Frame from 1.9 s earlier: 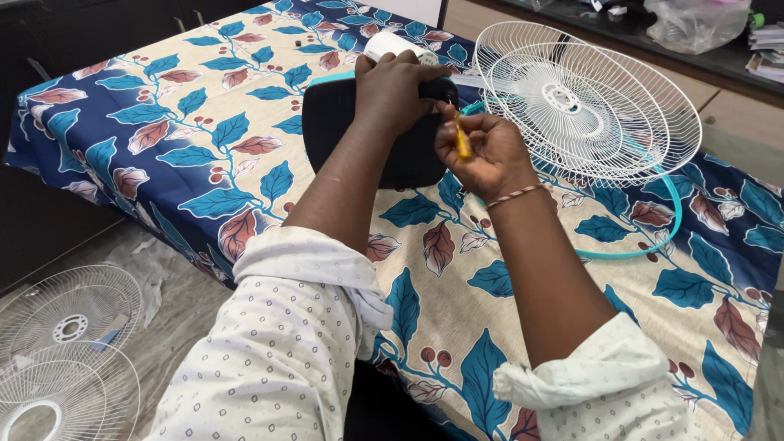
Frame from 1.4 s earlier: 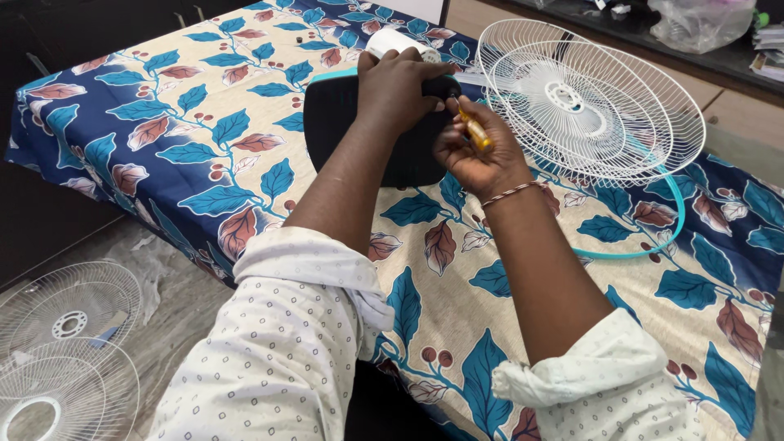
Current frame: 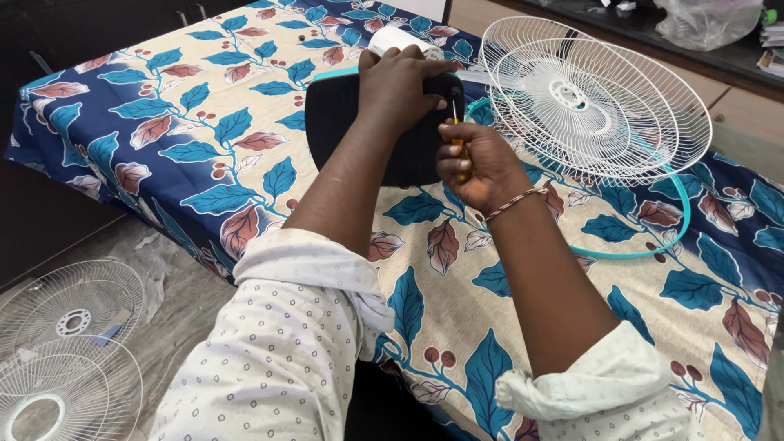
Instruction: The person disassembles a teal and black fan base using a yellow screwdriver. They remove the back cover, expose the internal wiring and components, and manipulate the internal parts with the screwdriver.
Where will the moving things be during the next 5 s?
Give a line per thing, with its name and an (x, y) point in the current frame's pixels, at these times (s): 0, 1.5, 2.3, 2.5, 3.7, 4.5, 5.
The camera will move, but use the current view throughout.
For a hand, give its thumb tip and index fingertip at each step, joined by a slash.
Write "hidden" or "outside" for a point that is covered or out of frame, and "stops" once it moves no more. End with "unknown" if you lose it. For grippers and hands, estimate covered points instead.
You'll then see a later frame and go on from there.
yellow screwdriver: (457, 132) (478, 103) (492, 162) (494, 140) (474, 168) (481, 171) (480, 175)
black base cover: (377, 131) (377, 131) (377, 131) (377, 131) (390, 121) (393, 123) (392, 129)
teal fan base with white motor: (377, 118) (380, 117) (385, 118) (385, 118) (390, 112) stops
left hand: (440, 108)/(451, 67) (441, 105)/(450, 65) (445, 105)/(453, 65) (444, 108)/(453, 67) (325, 132)/(308, 130) (314, 129)/(304, 128) (342, 133)/(305, 129)
right hand: (443, 122)/(450, 123) (450, 108)/(469, 103) (483, 172)/(480, 163) (477, 147)/(478, 141) (454, 163)/(465, 142) (453, 169)/(467, 145) (445, 170)/(465, 155)

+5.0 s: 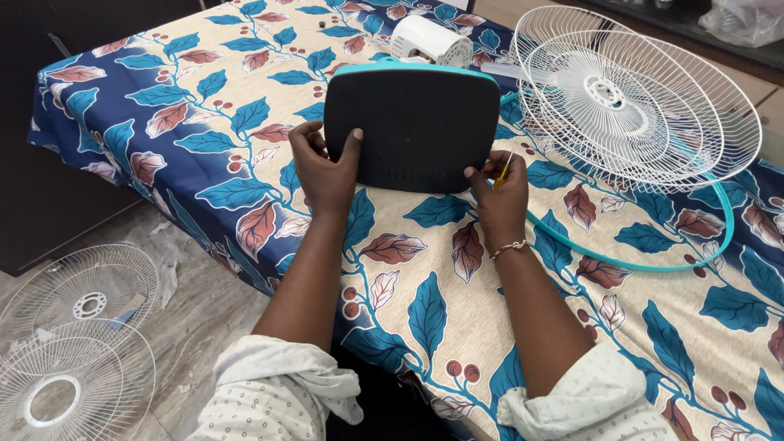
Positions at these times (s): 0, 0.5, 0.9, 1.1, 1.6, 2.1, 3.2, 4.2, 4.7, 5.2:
yellow screwdriver: (501, 179) (505, 170) (420, 101) (450, 114) (519, 144) (580, 171) (415, 114) (413, 154) (410, 147) (412, 142)
black base cover: (412, 131) (414, 157) (455, 151) (467, 152) (545, 112) (518, 146) (480, 195) stops
teal fan base with white motor: (413, 113) (414, 111) (402, 121) (397, 122) (390, 126) (380, 128) (368, 134) (376, 130) stops
left hand: (359, 132)/(322, 127) (337, 129)/(326, 130) (334, 131)/(327, 140) (340, 132)/(338, 148) (309, 125)/(314, 134) (299, 132)/(304, 140) (356, 132)/(339, 113) (412, 170)/(413, 140) (408, 166)/(408, 138) (410, 157)/(407, 136)
right hand: (464, 172)/(486, 158) (475, 160)/(478, 165) (534, 142)/(521, 143) (557, 144)/(532, 139) (611, 161)/(588, 136) (567, 157)/(570, 153) (411, 107)/(442, 97) (439, 88)/(416, 64) stops

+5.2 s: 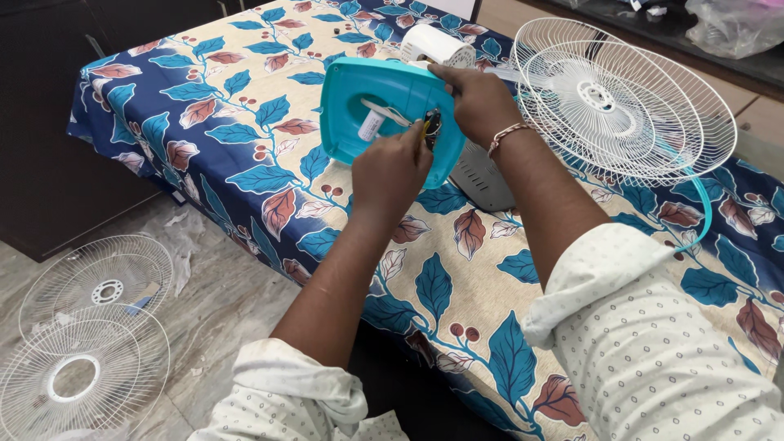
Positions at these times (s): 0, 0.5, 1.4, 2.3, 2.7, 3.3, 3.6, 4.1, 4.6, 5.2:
left hand: (422, 143)/(420, 124) (419, 143)/(420, 141) (430, 126)/(421, 132) (430, 129)/(414, 130) (421, 134)/(411, 130) (432, 137)/(411, 116) (428, 132)/(414, 128) (418, 131)/(410, 120) (423, 138)/(412, 129) (417, 133)/(404, 128)

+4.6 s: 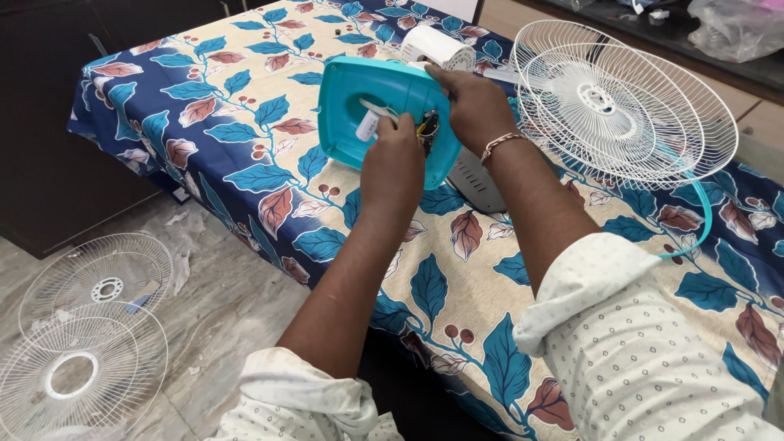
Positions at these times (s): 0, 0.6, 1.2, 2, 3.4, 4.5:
yellow screwdriver: (420, 129) (422, 128) (422, 129) (415, 122) (398, 91) (424, 103)
teal fan base with white motor: (391, 121) (391, 120) (391, 121) (392, 120) (377, 106) (376, 106)
left hand: (420, 141)/(408, 131) (413, 135)/(401, 130) (412, 150)/(406, 140) (418, 128)/(403, 127) (403, 90)/(391, 79) (411, 86)/(390, 35)
right hand: (450, 89)/(428, 64) (453, 89)/(427, 63) (453, 90)/(427, 62) (450, 92)/(427, 62) (378, 105)/(404, 73) (427, 109)/(424, 99)

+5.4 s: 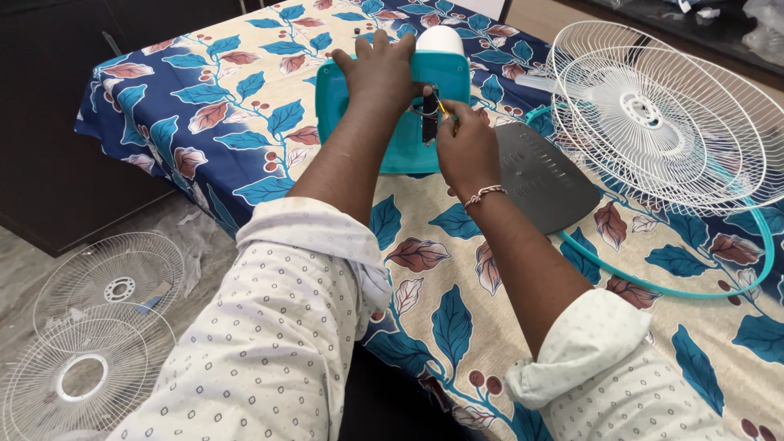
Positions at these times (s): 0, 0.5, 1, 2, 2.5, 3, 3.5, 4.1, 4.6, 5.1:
yellow screwdriver: (443, 111) (445, 107) (446, 103) (448, 115) (446, 112) (449, 109) (464, 125) (450, 122) (449, 107) (460, 116)
right hand: (445, 113)/(443, 99) (445, 110)/(447, 98) (446, 103)/(437, 115) (445, 116)/(423, 110) (449, 99)/(436, 96) (446, 89)/(445, 96) (460, 96)/(444, 97) (451, 103)/(435, 95) (456, 97)/(444, 94) (457, 75)/(444, 87)

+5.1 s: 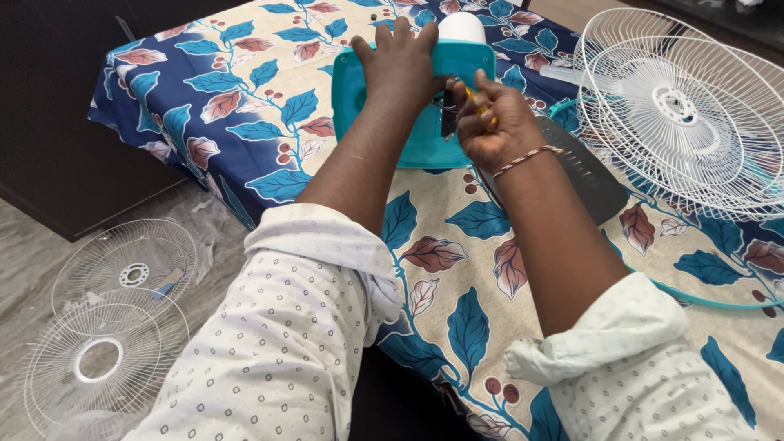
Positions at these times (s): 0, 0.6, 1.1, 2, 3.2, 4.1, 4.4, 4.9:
yellow screwdriver: (479, 108) (467, 116) (471, 91) (466, 82) (462, 155) (473, 140) (459, 144) (461, 147)
left hand: (447, 83)/(432, 22) (449, 83)/(431, 23) (448, 83)/(431, 24) (443, 80)/(434, 22) (438, 72)/(428, 20) (435, 135)/(432, 120) (437, 139)/(437, 111) (441, 139)/(439, 105)
right hand: (477, 64)/(462, 77) (454, 84)/(455, 85) (450, 92)/(461, 90) (454, 79)/(466, 80) (451, 156)/(446, 154) (468, 147)/(470, 126) (459, 155)/(457, 139) (465, 154)/(458, 138)

